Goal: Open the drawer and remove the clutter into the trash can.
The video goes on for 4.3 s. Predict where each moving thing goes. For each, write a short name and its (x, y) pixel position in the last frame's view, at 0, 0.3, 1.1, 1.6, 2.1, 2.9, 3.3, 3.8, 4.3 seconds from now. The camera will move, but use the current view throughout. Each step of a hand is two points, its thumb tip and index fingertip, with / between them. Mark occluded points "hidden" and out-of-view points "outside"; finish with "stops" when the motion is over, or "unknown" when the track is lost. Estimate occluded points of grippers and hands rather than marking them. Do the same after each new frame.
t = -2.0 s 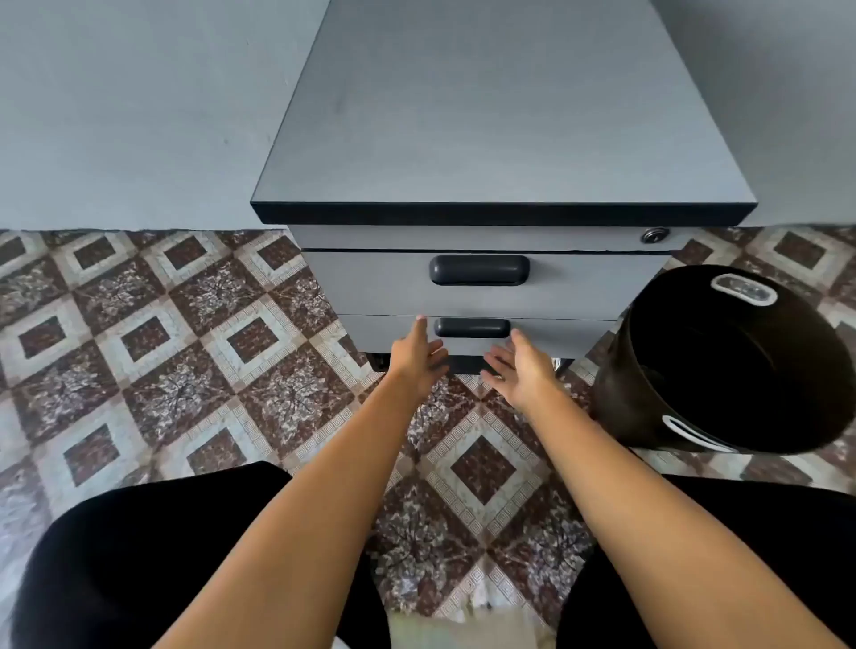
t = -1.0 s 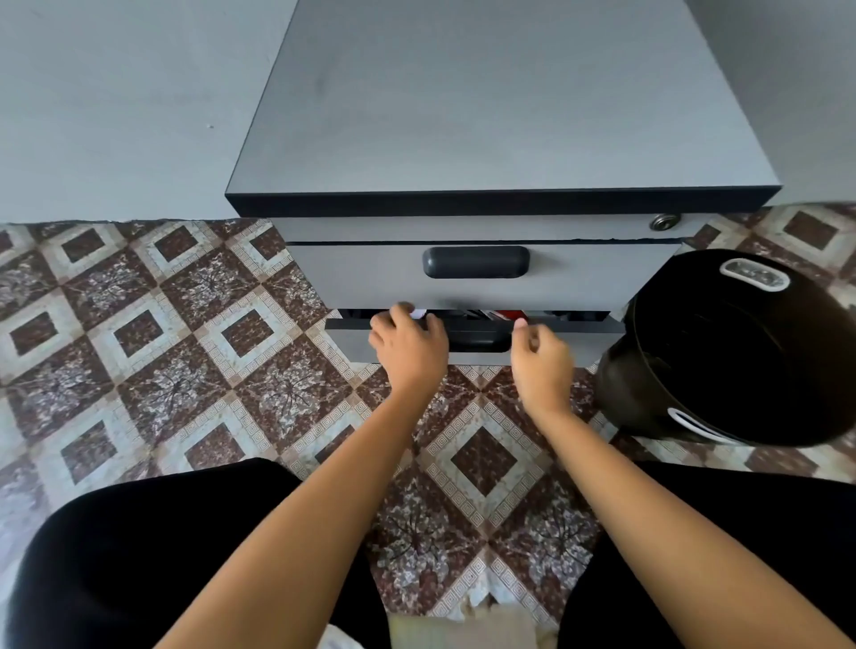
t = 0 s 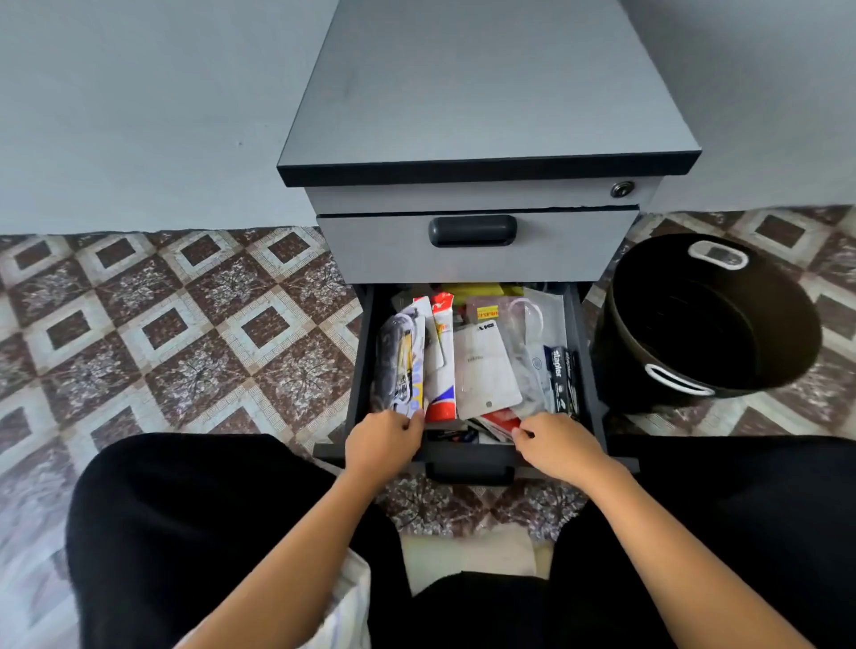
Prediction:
bundle of empty packaging: (471, 359) (471, 359) (475, 388) (472, 382) (470, 378) (470, 376) (469, 371) stops
left hand: (420, 406)/(398, 448) (430, 431)/(412, 477) (422, 392)/(395, 392) (397, 382)/(394, 366) (437, 377)/(376, 374) (447, 369)/(397, 364) (463, 355)/(400, 349) (453, 356)/(421, 357) (460, 376)/(432, 362)
right hand: (516, 426)/(539, 450) (523, 458)/(519, 483) (531, 391)/(580, 384) (525, 372)/(548, 375) (519, 364)/(549, 368) (517, 353)/(533, 351) (498, 354)/(520, 340) (477, 374)/(531, 342) (484, 364)/(519, 340)

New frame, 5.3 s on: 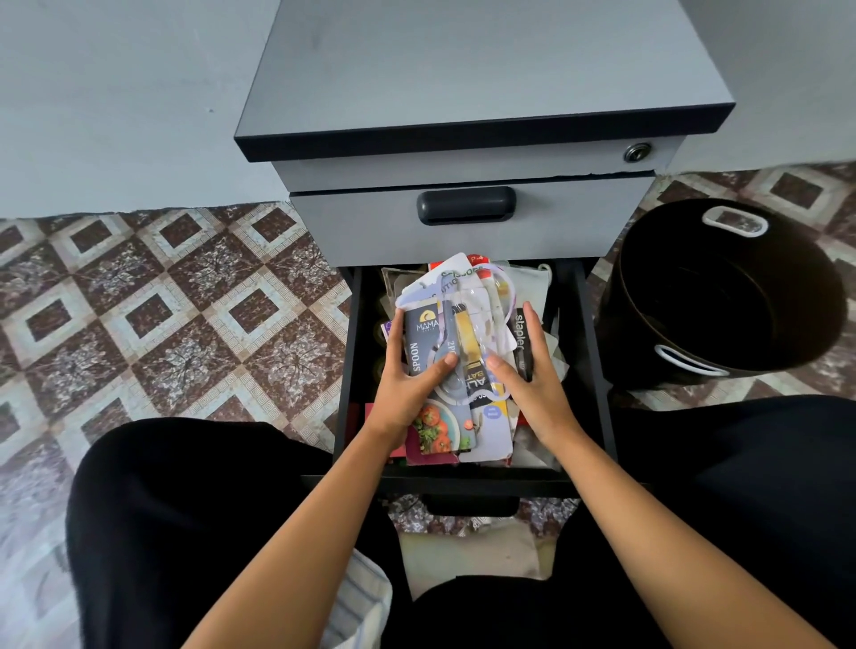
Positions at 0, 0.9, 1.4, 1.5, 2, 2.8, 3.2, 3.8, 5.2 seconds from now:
bundle of empty packaging: (464, 361) (477, 364) (616, 357) (660, 349) (758, 299) (709, 311) stops
white stapler package: hidden hidden hidden (509, 418) (509, 418) (509, 418) (509, 418) (499, 378) (529, 347)
small black and orange package: hidden hidden (400, 361) (400, 361) (400, 361) (400, 361) (400, 361) hidden (423, 385)
left hand: (454, 360)/(410, 309) (469, 355)/(423, 289) (608, 340)/(561, 257) (653, 329)/(611, 248) (766, 266)/(709, 225) (690, 263)/(667, 261) (661, 245)/(659, 251) (438, 352)/(441, 341) (430, 382)/(419, 372)
right hand: (483, 354)/(521, 298) (504, 354)/(561, 295) (654, 359)/(737, 304) (709, 348)/(799, 303) (805, 282)/outside (772, 274)/(765, 296) (767, 248)/(755, 249) (520, 355)/(518, 347) (550, 357)/(552, 345)

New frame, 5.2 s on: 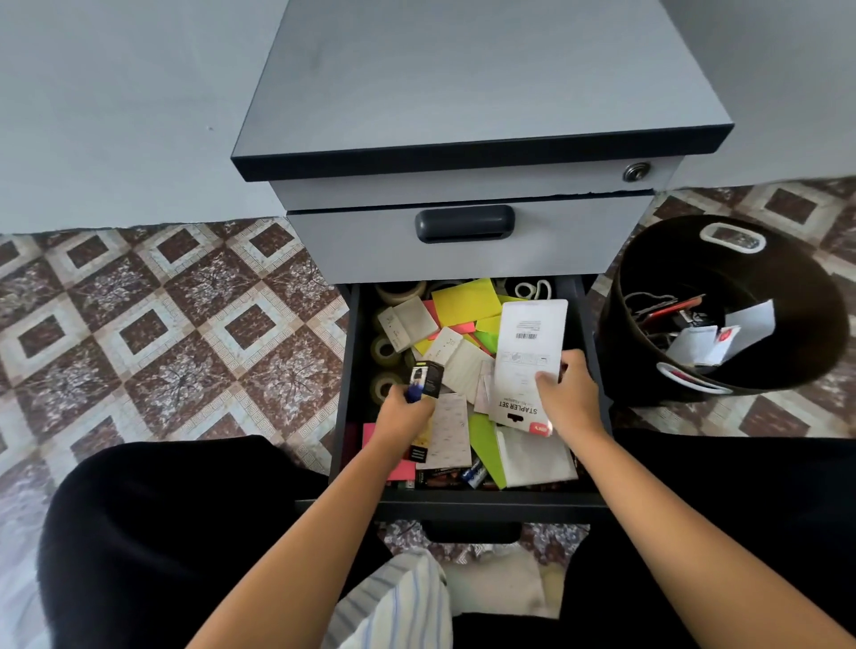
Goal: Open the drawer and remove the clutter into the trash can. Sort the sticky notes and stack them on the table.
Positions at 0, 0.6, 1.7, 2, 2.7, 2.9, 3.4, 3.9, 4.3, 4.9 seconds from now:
white stapler package: (528, 365) (575, 358) (554, 355) (654, 336) (744, 310) (725, 314) (719, 325) stops
small black and orange package: (421, 404) (514, 413) (471, 361) (555, 338) (665, 292) (663, 302) (633, 307) stops
white and purple package: (535, 452) (547, 432) (508, 392) (592, 376) (694, 322) (678, 329) (668, 321) stops
left hand: (429, 402)/(418, 391) (534, 409)/(507, 400) (502, 352)/(464, 322) (593, 335)/(561, 289) (707, 290)/(673, 256) (701, 293)/(661, 260) (664, 271)/(654, 259) (469, 376)/(466, 363) (417, 404)/(414, 389) (450, 426)/(443, 402)
right hand: (550, 375)/(553, 363) (588, 366)/(597, 352) (569, 364)/(584, 332) (675, 342)/(705, 297) (768, 315)/(794, 284) (749, 319)/(774, 285) (735, 282)/(731, 263) (533, 377)/(523, 361) (500, 404)/(506, 357) (529, 379)/(525, 374)

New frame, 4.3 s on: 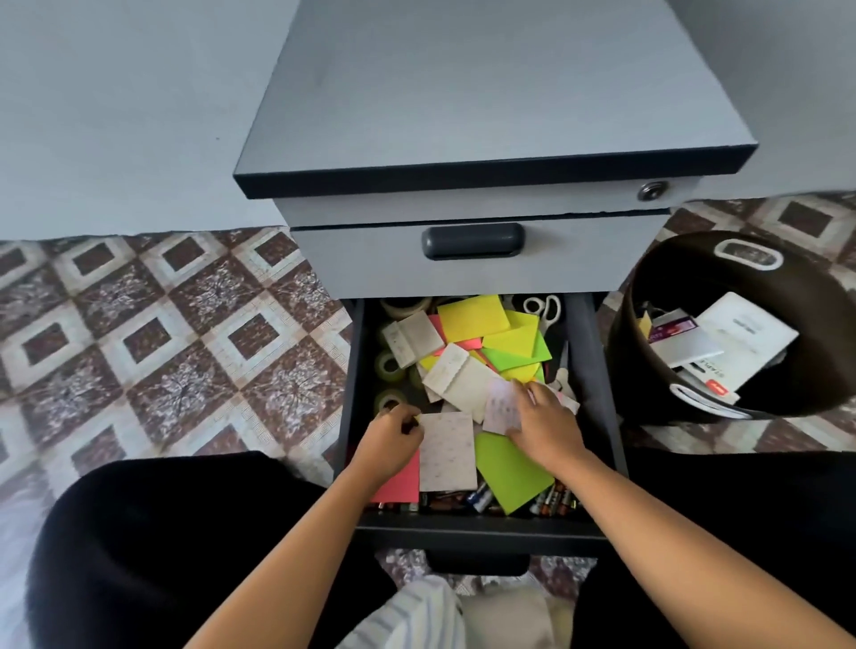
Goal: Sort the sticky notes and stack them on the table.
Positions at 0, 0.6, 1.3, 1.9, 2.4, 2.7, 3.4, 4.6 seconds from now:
pale pink notepad with printed backing: (447, 451) (452, 467) (461, 430) (435, 439) (429, 439) (435, 434) (454, 435) (641, 74)
cream lined notepad: (463, 380) (463, 380) (463, 380) (461, 380) (462, 368) (460, 401) (453, 409) (643, 35)
orange sticky pad with printed backing: (508, 407) (521, 406) (549, 412) stops
left hand: (421, 423)/(419, 407) (455, 446)/(448, 420) (436, 391)/(448, 399) (410, 421)/(415, 416) (404, 420)/(403, 408) (408, 415)/(412, 400) (424, 385)/(436, 383) (577, 39)/(583, 48)
right hand: (507, 424)/(514, 375) (538, 399)/(533, 393) (469, 400)/(464, 377) (470, 386)/(482, 353) (456, 399)/(479, 340) (467, 436)/(459, 379) (483, 397)/(497, 389) (720, 30)/outside

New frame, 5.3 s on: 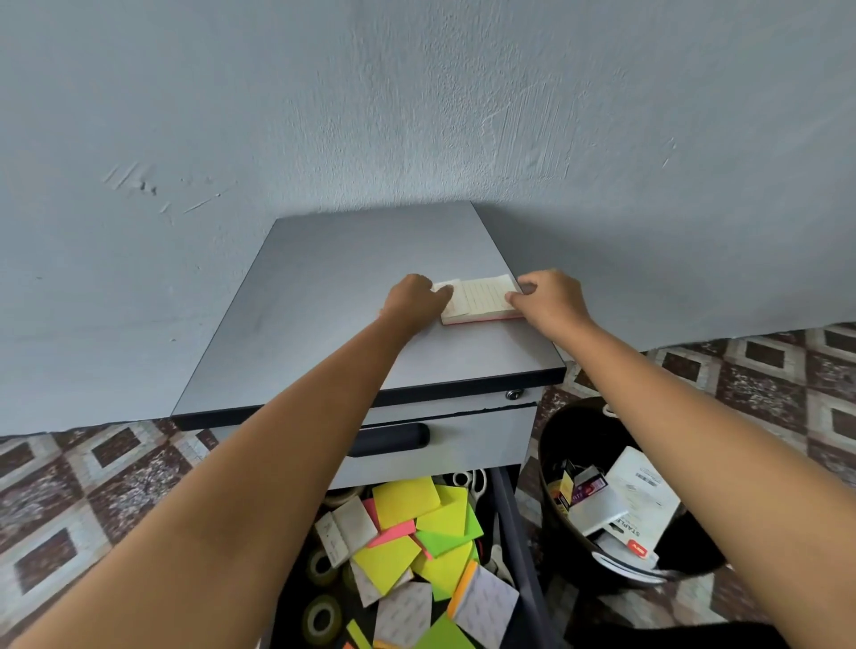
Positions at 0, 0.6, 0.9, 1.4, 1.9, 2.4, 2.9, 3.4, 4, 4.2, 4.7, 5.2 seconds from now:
large yellow sticky pad: (407, 500) (407, 500) (407, 500) (407, 500) (407, 500) (405, 501) (437, 528) (453, 573) (425, 597) (427, 601) (447, 522) (480, 319)
large green sticky pad: (444, 636) (444, 636) (444, 636) (444, 636) (444, 636) (444, 636) (444, 636) outside (415, 638) (423, 614) (445, 536) (479, 328)
left hand: (447, 285)/(435, 302) (441, 308)/(444, 294) (448, 329)/(441, 297) (376, 573)/(386, 562) (364, 587)/(365, 555) (360, 586)/(360, 561) (392, 607)/(392, 600) outside/(430, 625) (383, 584)/(397, 584) (398, 585)/(394, 576) (412, 522)/(422, 507) (446, 321)/(431, 302)
right hand: (509, 295)/(519, 302) (517, 307)/(516, 289) (503, 320)/(506, 295) (434, 585)/(426, 565) (423, 543)/(423, 514) (420, 501)/(440, 492) (451, 538)/(460, 522) (481, 577)/(482, 553) (456, 593)/(452, 567) (454, 588)/(462, 557) (486, 518)/(488, 473) (522, 318)/(509, 297)

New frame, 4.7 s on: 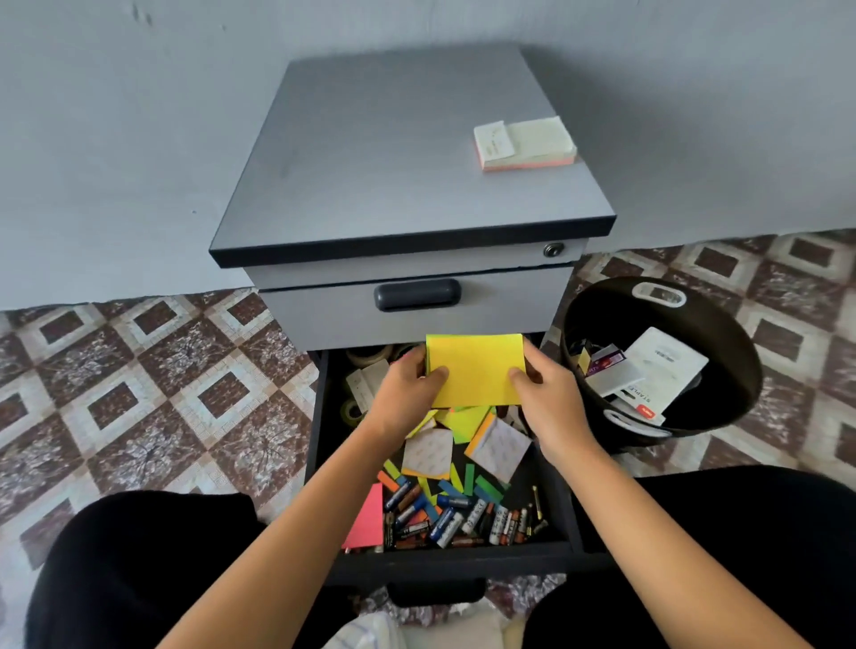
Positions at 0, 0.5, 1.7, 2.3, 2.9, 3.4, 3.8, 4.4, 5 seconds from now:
large yellow sticky pad: (475, 369) (526, 164) (523, 138) (522, 148) stops
large green sticky pad: (475, 376) (524, 172) (522, 151) (521, 160) stops
square yellow sticky pad: (464, 372) (464, 372) (464, 372) (464, 372) (464, 372) (458, 374) (468, 396) (454, 417) (493, 431)
square yellow sticky pad: (423, 420) (423, 420) (423, 420) (423, 420) (423, 420) (419, 409) (415, 411) (426, 415) (492, 436)
left hand: (443, 367)/(452, 356) (489, 162)/(472, 146) (492, 137)/(480, 131) (440, 321)/(450, 306) (407, 420)/(399, 402) (420, 426)/(392, 399) (413, 456)/(404, 442) (409, 433)/(427, 431) (437, 449)/(412, 416)
right hand: (513, 366)/(517, 331) (573, 162)/(560, 140) (565, 136)/(574, 149) (504, 333)/(500, 320) (463, 410)/(464, 394) (455, 385)/(472, 346) (479, 382)/(488, 372) (468, 408)/(464, 406) (510, 422)/(514, 419)

